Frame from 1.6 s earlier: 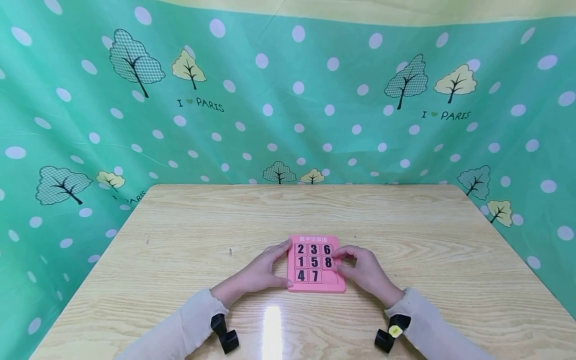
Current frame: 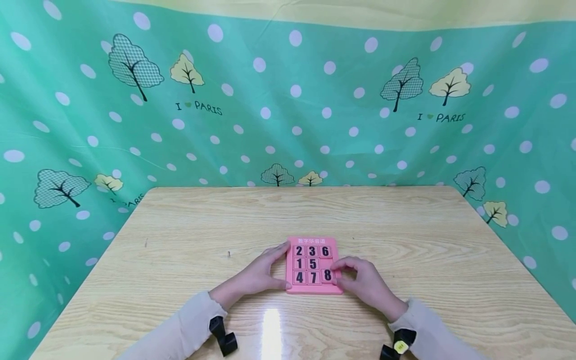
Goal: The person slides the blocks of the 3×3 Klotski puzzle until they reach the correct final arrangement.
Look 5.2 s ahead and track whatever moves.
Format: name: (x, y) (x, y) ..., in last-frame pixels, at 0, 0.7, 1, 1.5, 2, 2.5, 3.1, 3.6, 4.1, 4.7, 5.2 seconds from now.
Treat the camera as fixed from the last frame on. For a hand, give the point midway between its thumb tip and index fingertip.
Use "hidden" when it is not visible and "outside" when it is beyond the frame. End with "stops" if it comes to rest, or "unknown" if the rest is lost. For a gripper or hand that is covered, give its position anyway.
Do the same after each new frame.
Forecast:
pink tile number 6: (325, 251) (325, 251) (325, 251) (325, 251) (325, 252) (325, 252) (326, 256) (326, 262) stops
right hand: (329, 278) (329, 279) (330, 268) (329, 257) (327, 253) (325, 255) (326, 259) (328, 264) (328, 266) (320, 255) (313, 249)

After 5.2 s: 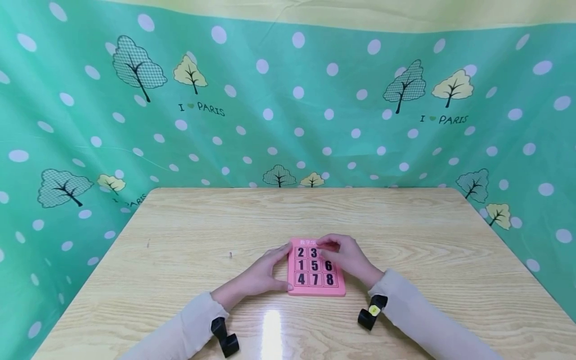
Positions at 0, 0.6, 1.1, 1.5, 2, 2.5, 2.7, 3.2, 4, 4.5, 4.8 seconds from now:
pink tile number 3: (313, 253) (315, 253) (314, 253) (315, 252) (314, 252) (315, 252) (317, 252) (325, 252) stops
right hand: (315, 250) (307, 252) (305, 253) (304, 254) (304, 253) (305, 253) (308, 253) (316, 254) (311, 254) (299, 254) (294, 252)

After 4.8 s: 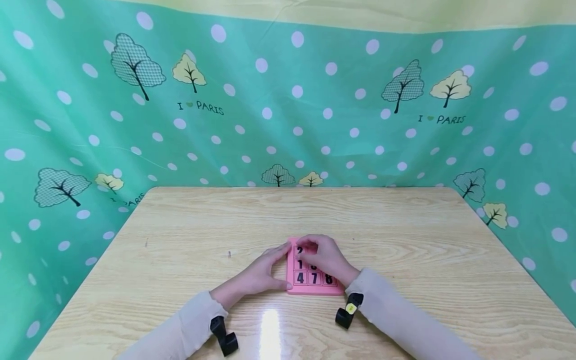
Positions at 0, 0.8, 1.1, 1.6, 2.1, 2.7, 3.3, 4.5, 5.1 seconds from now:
pink tile number 2: (300, 251) (300, 251) (300, 251) (304, 251) (310, 252) stops
right hand: (293, 251) (289, 251) (289, 251) (293, 251) (300, 253) (303, 252) (304, 257) (303, 263) (302, 265)

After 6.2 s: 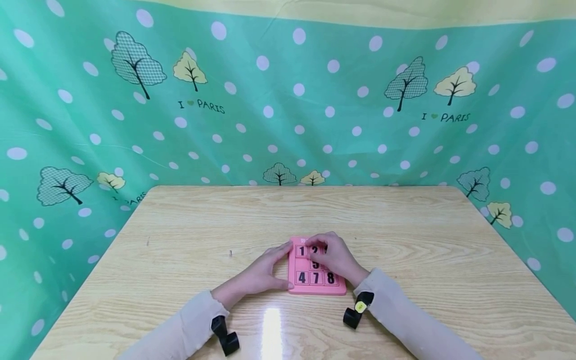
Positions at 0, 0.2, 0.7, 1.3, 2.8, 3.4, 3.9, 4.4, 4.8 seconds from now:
pink tile number 4: (301, 277) (301, 277) (301, 277) (302, 278) (302, 263) stops
right hand: (303, 252) (303, 252) (306, 258) (303, 279) (302, 265) (305, 271) (313, 278) (319, 278) (323, 280)

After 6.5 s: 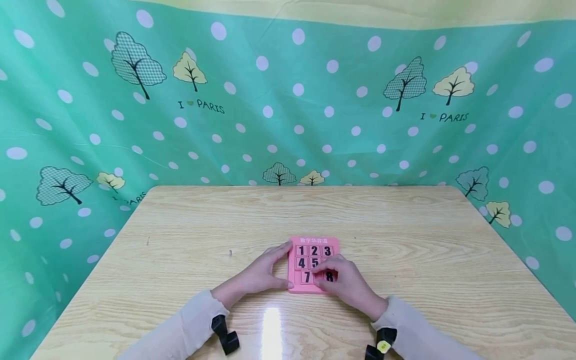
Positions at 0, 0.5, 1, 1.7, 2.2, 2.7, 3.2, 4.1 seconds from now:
pink tile number 8: (329, 277) (329, 277) (329, 277) (329, 277) (330, 278) (330, 277) (326, 277) (316, 278)
right hand: (310, 280) (306, 281) (305, 281) (325, 279) (332, 280) (334, 281) (330, 281) (319, 282)

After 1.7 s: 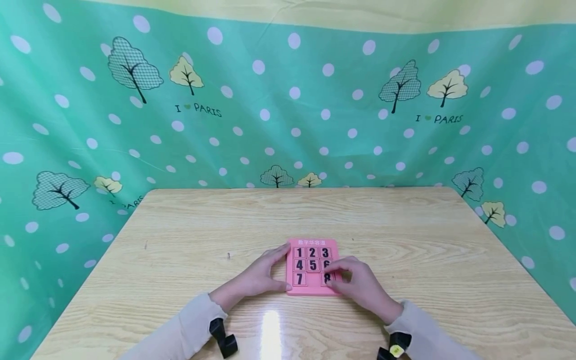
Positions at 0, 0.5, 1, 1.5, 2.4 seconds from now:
pink tile number 8: (328, 279) (327, 279) (327, 279) (323, 279) (313, 280)

